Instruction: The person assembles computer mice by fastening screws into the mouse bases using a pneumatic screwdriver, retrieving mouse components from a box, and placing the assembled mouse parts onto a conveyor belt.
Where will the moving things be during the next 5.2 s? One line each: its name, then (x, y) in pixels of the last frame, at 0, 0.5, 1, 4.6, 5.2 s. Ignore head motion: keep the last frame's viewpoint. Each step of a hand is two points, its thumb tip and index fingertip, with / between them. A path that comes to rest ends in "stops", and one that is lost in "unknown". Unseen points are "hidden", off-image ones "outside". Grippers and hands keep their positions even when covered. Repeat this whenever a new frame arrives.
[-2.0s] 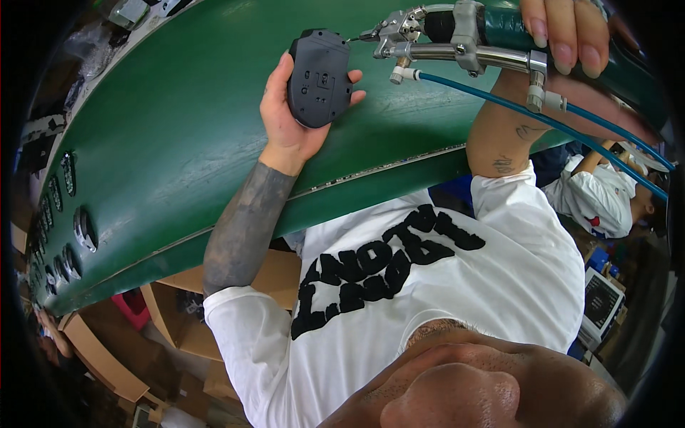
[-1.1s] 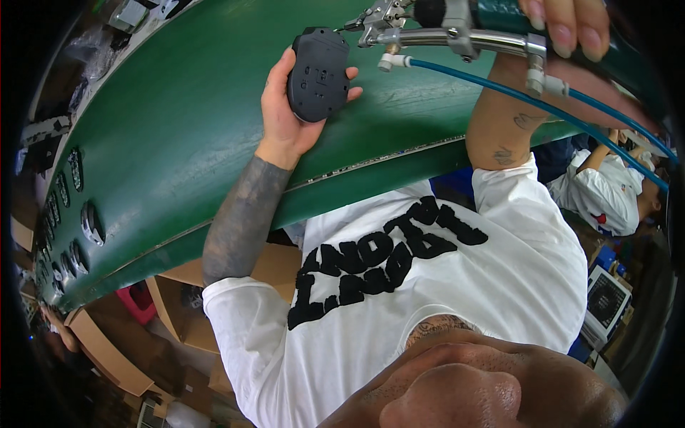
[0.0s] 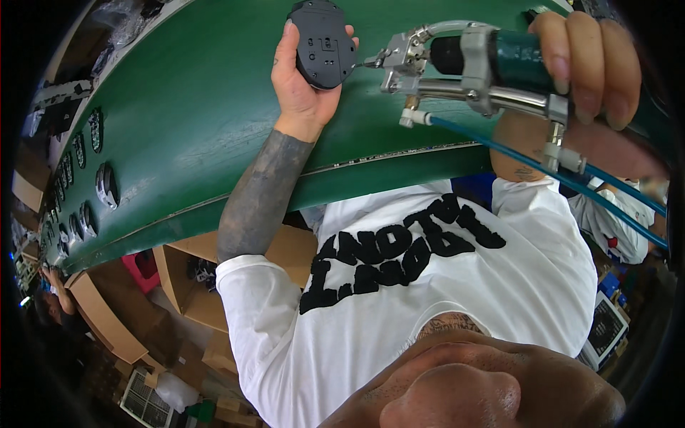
black and silver computer mouse: (322, 44) (323, 46) (318, 44) (350, 136) (350, 136)
green pneumatic screwdriver: (519, 61) (496, 65) (474, 59) hidden (615, 54)
left hand: (286, 26)/(316, 11) (282, 29)/(319, 10) (282, 29)/(316, 15) outside (171, 382)/(109, 387)
right hand: (636, 170)/(625, 135) (668, 184)/(628, 96) (621, 150)/(594, 99) unknown

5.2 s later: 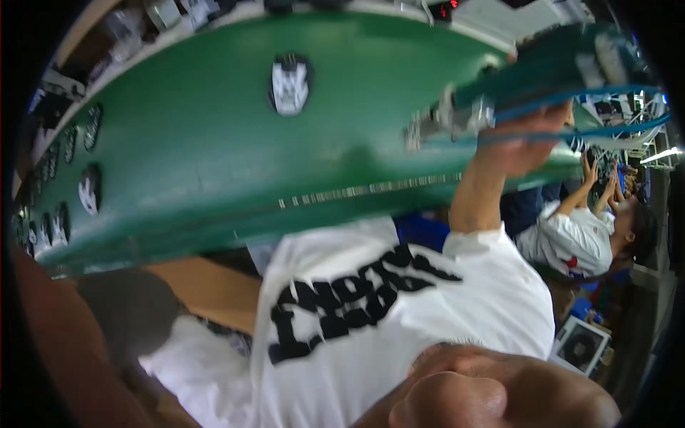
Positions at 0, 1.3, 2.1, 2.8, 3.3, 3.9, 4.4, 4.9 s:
black and silver computer mouse: (290, 83) (290, 83) (324, 86) (513, 113) (513, 113) hidden hidden hidden
green pneumatic screwdriver: (530, 83) (539, 91) (563, 98) (543, 88) stops
right hand: (563, 130)/(559, 75) (534, 130)/(518, 63) (486, 184)/(528, 125) (483, 185)/(509, 145) (331, 242)/(318, 230) (320, 225)/(302, 207) (318, 215)/(306, 195) (316, 215)/(302, 196)

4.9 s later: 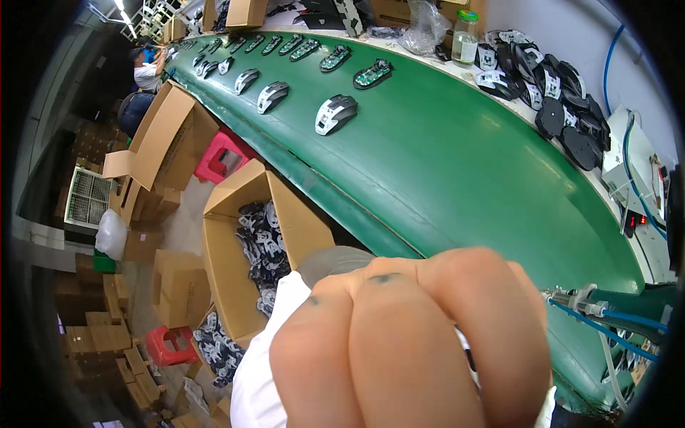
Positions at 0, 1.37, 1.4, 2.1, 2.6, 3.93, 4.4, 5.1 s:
left hand: outside outside outside outside (442, 191)/(467, 170) (427, 222)/(453, 207) (312, 185)/(321, 170) (326, 280)/(322, 276)
right hand: (460, 292)/(465, 271) (466, 287)/(471, 268) (466, 287)/(471, 268) (467, 281)/(474, 262) (481, 256)/(479, 240) (476, 223)/(462, 212) (446, 247)/(446, 248) (455, 306)/(457, 306)

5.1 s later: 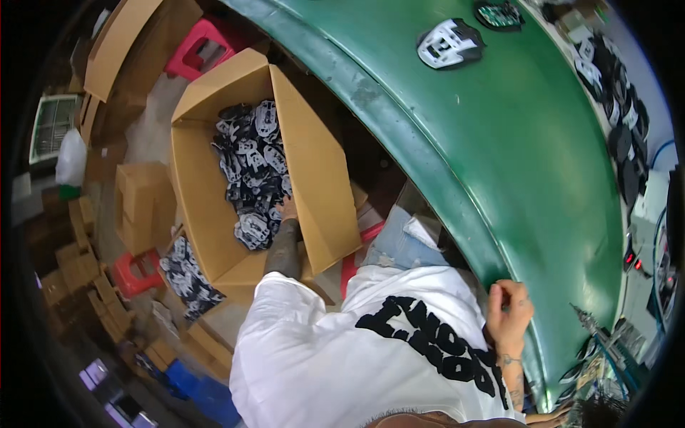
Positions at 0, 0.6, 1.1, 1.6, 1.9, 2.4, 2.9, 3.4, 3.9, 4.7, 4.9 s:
black and silver mouse top shell: (449, 45) (449, 45) (449, 45) (449, 45) (449, 45) (449, 45) (449, 45) (509, 72) (542, 30) (535, 56) (552, 60)
left hand: (305, 202)/(299, 196) (312, 203)/(303, 195) (310, 192)/(304, 185) (288, 182)/(290, 178) (273, 169)/(281, 165) (389, 24)/outside (364, 26)/(391, 2) (487, 80)/(483, 34) (514, 36)/(513, 0) (505, 58)/(499, 17) (520, 58)/(517, 18)
right hand: (496, 287)/(498, 288) (487, 272)/(493, 274) (486, 271)/(491, 273) (483, 267)/(491, 270) (486, 273)/(494, 273) (489, 275)/(495, 274) (491, 274)/(494, 272) (490, 273)/(491, 271) (486, 273)/(487, 270) (490, 277)/(491, 276) (489, 279)/(491, 277)

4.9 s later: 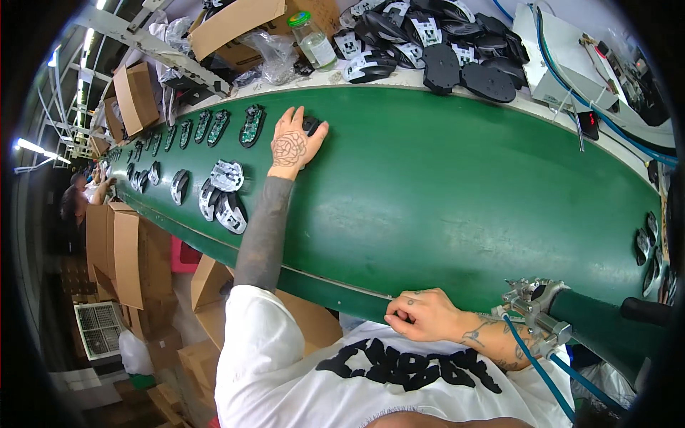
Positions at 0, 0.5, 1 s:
black and silver mouse top shell: (226, 174) (226, 174) (242, 165)
left hand: (328, 130)/(304, 103) (328, 92)/(314, 85) (250, 154)/(246, 147)

